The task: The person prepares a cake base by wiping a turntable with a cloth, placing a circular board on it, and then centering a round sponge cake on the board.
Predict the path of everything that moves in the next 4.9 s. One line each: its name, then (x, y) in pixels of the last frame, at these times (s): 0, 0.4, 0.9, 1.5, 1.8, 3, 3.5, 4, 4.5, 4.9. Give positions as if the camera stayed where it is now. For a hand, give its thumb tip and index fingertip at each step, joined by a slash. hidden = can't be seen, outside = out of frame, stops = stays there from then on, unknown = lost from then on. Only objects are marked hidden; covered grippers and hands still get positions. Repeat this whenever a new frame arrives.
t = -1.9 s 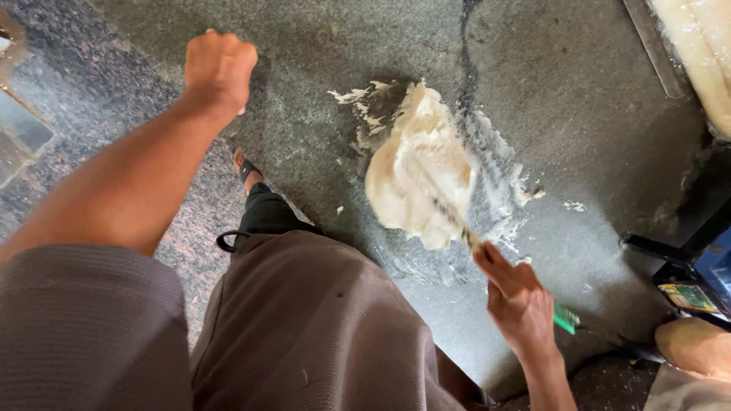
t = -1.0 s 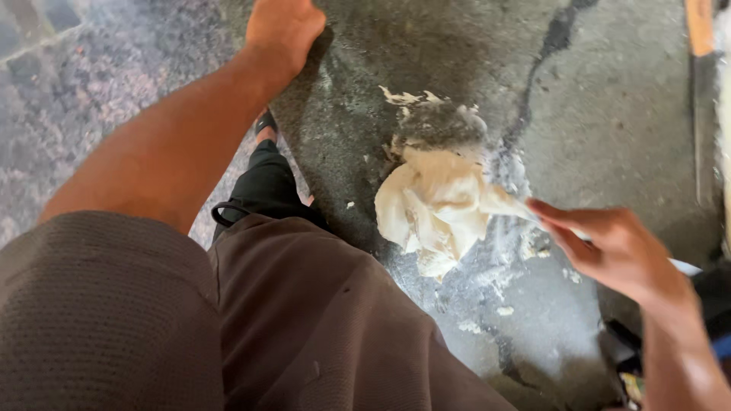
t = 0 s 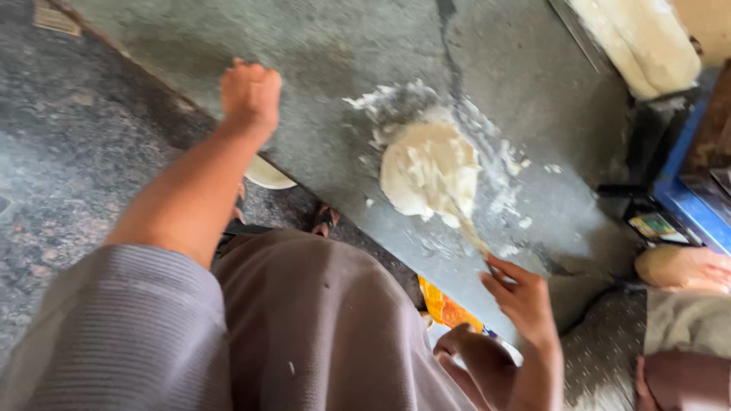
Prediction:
green-handled palette knife: (475, 240) (467, 204) (438, 215) (419, 200) (405, 196) (393, 194) (391, 215) (411, 222) (401, 207) (421, 244)
mound of white cream: (429, 169) (430, 167) (430, 167) (437, 168) (435, 174) (438, 169) (435, 180) (443, 174) stops
left hand: (260, 86)/(264, 86) (261, 109)/(256, 67) (205, 81)/(200, 33) (144, 19)/outside outside outside outside outside outside outside
right hand: (484, 279)/(487, 258) (457, 252)/(468, 219) (409, 241)/(432, 225) (404, 214)/(402, 211) (387, 202)/(390, 205) (384, 203)/(385, 210) (392, 224)/(396, 229) (392, 234)/(400, 236) (391, 215)/(397, 217) (404, 279)/(417, 264)

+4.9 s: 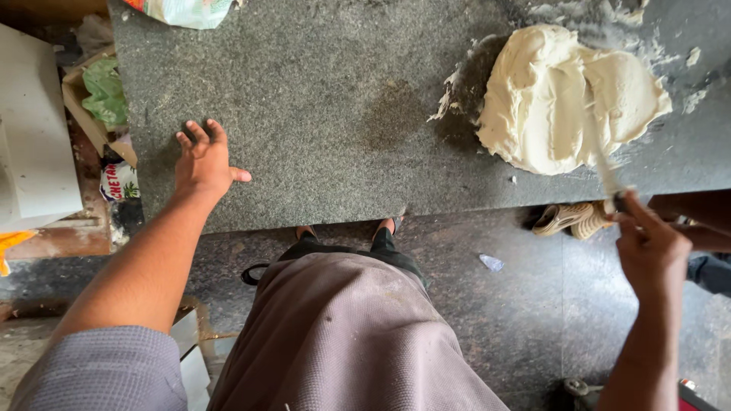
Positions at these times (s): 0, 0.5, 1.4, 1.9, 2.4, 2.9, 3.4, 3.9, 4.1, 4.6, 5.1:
green-handled palette knife: (608, 177) (502, 188) (601, 128) (652, 175) (587, 152) (681, 134) (569, 172) (552, 169) (569, 160) (565, 168) (685, 151)
mound of white cream: (565, 100) (554, 94) (575, 90) (568, 88) (554, 82) (543, 83) (543, 83) (555, 82) (554, 82) (550, 90) (558, 86)
right hand: (618, 219)/(620, 198) (490, 215)/(504, 197) (585, 177)/(584, 156) (634, 205)/(643, 186) (604, 178)/(603, 173) (631, 186)/(658, 161) (578, 208)/(565, 203) (547, 186)/(545, 184) (567, 183)/(565, 189) (557, 190)/(565, 190) (698, 179)/(687, 198)

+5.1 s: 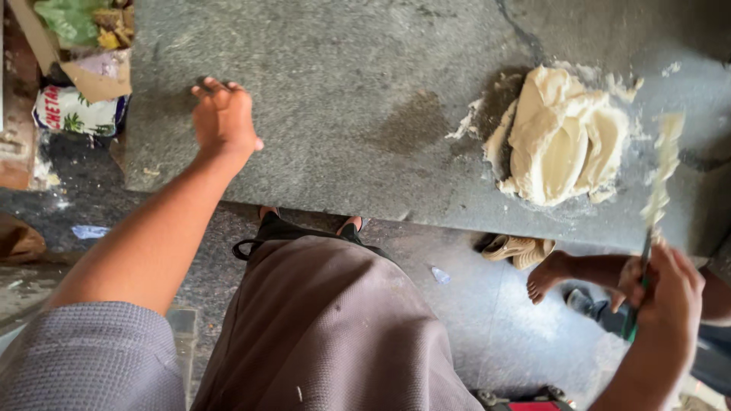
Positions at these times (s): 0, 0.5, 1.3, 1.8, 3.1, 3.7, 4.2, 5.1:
green-handled palette knife: (653, 217) (583, 199) (540, 198) (627, 228) (595, 205) (597, 174) (632, 182) (580, 187)
mound of white cream: (565, 137) (567, 135) (557, 140) (559, 144) (550, 121) (549, 124) (540, 125) (534, 128)
left hand: (258, 143)/(228, 81) (250, 142)/(233, 107) (256, 146)/(242, 118) (256, 149)/(230, 99) (258, 142)/(230, 82) (256, 146)/(233, 102) (251, 154)/(219, 92) (245, 146)/(220, 119)
right hand: (659, 241)/(647, 255) (567, 214)/(572, 215) (537, 206)/(536, 207) (621, 255)/(636, 238) (591, 243)/(596, 223) (594, 204)/(596, 189) (640, 209)/(640, 189) (624, 229)/(630, 220)

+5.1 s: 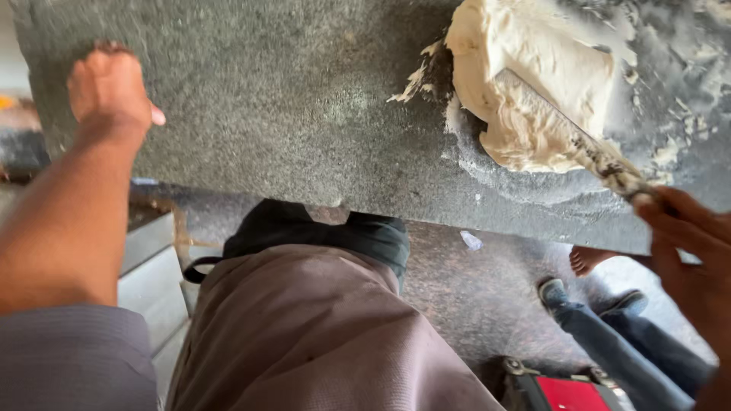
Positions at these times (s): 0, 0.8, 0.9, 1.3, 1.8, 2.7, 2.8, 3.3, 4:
green-handled palette knife: (611, 169) (487, 176) (483, 182) (560, 164) (550, 184) (600, 164) (549, 191) (561, 183) (526, 214)
mound of white cream: (531, 82) (471, 106) (461, 108) (523, 85) (550, 101) (559, 85) (558, 95) (569, 83) (571, 90)
left hand: (159, 114)/(123, 84) (159, 106)/(131, 73) (158, 106)/(125, 72) (155, 101)/(129, 70) (169, 114)/(133, 91) (184, 185)/(128, 110) (185, 186)/(129, 112) (178, 183)/(125, 112) (181, 180)/(125, 106)
right hand: (663, 240)/(679, 227) (459, 205)/(476, 193) (463, 201)/(472, 193) (531, 192)/(539, 192) (532, 207)/(532, 209) (586, 202)/(586, 196) (548, 222)/(545, 208) (549, 219)/(558, 222) (517, 266)/(526, 243)

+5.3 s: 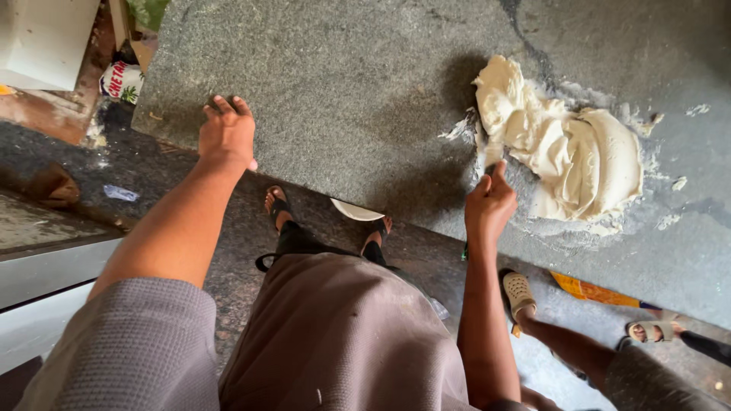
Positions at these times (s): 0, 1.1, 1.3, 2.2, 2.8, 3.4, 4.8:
green-handled palette knife: (491, 160) (562, 252) (562, 252) (562, 252) (562, 252) (562, 252) hidden
left hand: (252, 164)/(232, 94) (247, 167)/(245, 122) (243, 173)/(228, 132) (214, 162)/(222, 128) (201, 139)/(163, 101) (363, 159)/(354, 106) (178, 64)/(146, 25)
right hand: (490, 179)/(504, 160) (533, 191)/(566, 171) (434, 117)/(464, 79) (430, 138)/(449, 123) (563, 202)/(616, 191) (479, 205)/(505, 189) (329, 70)/(356, 36)

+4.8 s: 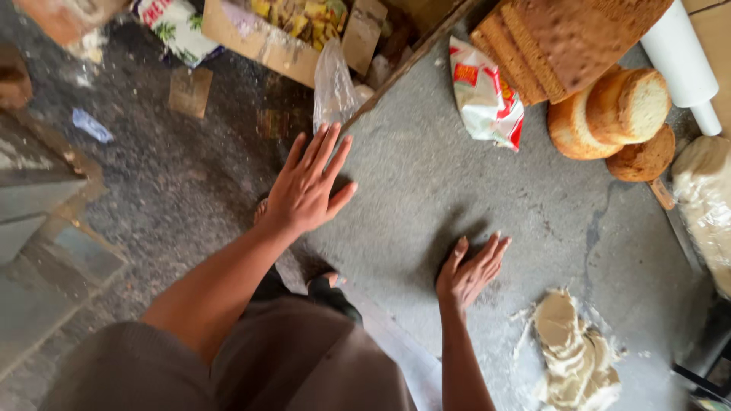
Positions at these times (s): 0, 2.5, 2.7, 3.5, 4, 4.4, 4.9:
red and white plastic packet: (485, 94) hidden hidden hidden (677, 95) stops
right hand: (461, 242)/(499, 235) (499, 248)/(526, 236) (498, 246)/(525, 236) (497, 244)/(521, 233) (505, 245)/(526, 240) (511, 208)/(537, 204) (554, 69)/(582, 50)

